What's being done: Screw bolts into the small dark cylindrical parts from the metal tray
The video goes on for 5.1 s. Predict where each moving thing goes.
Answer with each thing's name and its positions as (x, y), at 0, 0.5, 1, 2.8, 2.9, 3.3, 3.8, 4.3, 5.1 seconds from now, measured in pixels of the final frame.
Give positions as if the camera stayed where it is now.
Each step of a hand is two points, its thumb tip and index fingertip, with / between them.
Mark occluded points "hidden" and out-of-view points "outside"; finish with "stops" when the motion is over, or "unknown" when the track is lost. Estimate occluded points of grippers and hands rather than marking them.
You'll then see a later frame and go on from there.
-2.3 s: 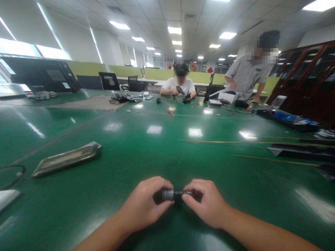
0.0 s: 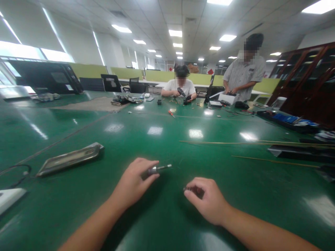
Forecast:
dark cylindrical part with silver band: (152, 170) (122, 177) (68, 190) hidden hidden (160, 192) stops
small dark threaded bolt: (187, 189) (185, 193) (177, 201) hidden hidden (169, 188) (176, 193) stops
right hand: (186, 192)/(187, 196) (183, 197)/(183, 199) (176, 206)/(173, 208) (172, 206)/(168, 198) (171, 189)/(169, 185) (176, 200)/(171, 175) (174, 203)/(169, 191) (171, 199)/(167, 195) (170, 199)/(167, 196)

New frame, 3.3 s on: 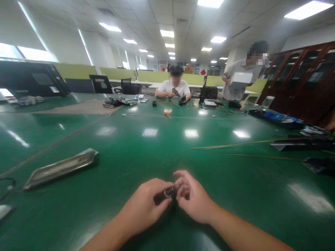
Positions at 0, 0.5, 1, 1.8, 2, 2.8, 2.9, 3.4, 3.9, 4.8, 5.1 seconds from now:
small dark threaded bolt: (171, 190) (179, 195) (178, 194) (178, 196) (178, 195) (178, 194) (178, 194) (178, 193) (178, 193) stops
left hand: (169, 197)/(175, 190) (166, 206)/(170, 197) (165, 205)/(168, 194) (165, 204)/(168, 195) (164, 204)/(168, 195) (164, 203)/(167, 194) (164, 203)/(167, 194) (163, 203)/(166, 193) (163, 202)/(166, 192) (162, 201)/(165, 190) (161, 200)/(164, 190)
right hand: (179, 201)/(172, 178) (177, 205)/(171, 193) (174, 201)/(170, 197) (173, 201)/(170, 199) (173, 200)/(170, 199) (173, 200)/(171, 199) (173, 200)/(172, 199) (174, 198)/(173, 197) (174, 198)/(174, 197) (176, 196)/(175, 195) (176, 194)/(176, 195)

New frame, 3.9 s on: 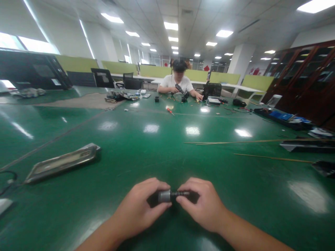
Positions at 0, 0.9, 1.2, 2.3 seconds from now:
dark cylindrical part with silver band: (164, 196) (163, 194) (163, 193) (159, 188)
left hand: (167, 202)/(170, 192) (165, 201)/(169, 190) (165, 200)/(168, 190) (161, 194)/(165, 183)
right hand: (179, 199)/(178, 197) (180, 196)/(179, 196) (181, 195)/(180, 195) (183, 192)/(182, 191)

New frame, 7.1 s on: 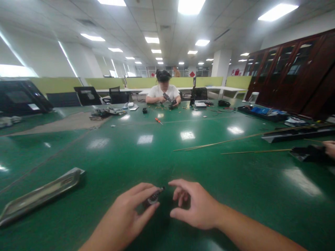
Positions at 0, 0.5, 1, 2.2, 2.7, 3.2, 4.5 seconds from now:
dark cylindrical part with silver band: (153, 197) (163, 210) (164, 210) (161, 209) (161, 207) (160, 207) (158, 205)
small dark threaded bolt: hidden (177, 207) (179, 205) (178, 203) (178, 201) (178, 201) (180, 198)
left hand: (156, 205)/(161, 195) (166, 213)/(170, 208) (167, 212)/(172, 203) (165, 210)/(170, 201) (164, 210)/(169, 200) (164, 210)/(168, 199) (162, 207)/(165, 198)
right hand: (171, 220)/(167, 187) (177, 220)/(172, 210) (174, 213)/(171, 211) (175, 209)/(175, 210) (176, 207)/(175, 208) (177, 207)/(176, 207) (178, 203)/(177, 203)

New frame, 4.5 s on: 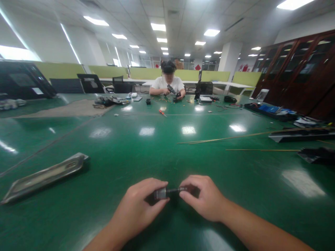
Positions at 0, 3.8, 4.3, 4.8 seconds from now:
right hand: (182, 194)/(181, 194) (171, 225)/(164, 213) (172, 226)/(165, 214) (178, 196)/(172, 180)

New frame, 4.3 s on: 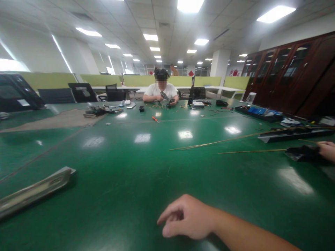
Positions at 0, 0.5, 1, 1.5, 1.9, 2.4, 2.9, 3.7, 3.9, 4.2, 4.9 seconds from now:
dark cylindrical part with silver band: hidden hidden (157, 205) (161, 210) (160, 211) (159, 210) (158, 209) (157, 210) (156, 209) (155, 208) (153, 206)
right hand: (161, 241)/(155, 228) (170, 207)/(164, 190) (180, 212)/(167, 195) (174, 215)/(168, 209) (170, 213)/(168, 212) (170, 211)/(168, 212) (171, 210)/(168, 211) (170, 209)/(169, 209) (170, 209)/(169, 209) (171, 208)/(170, 208) (172, 204)/(171, 206)

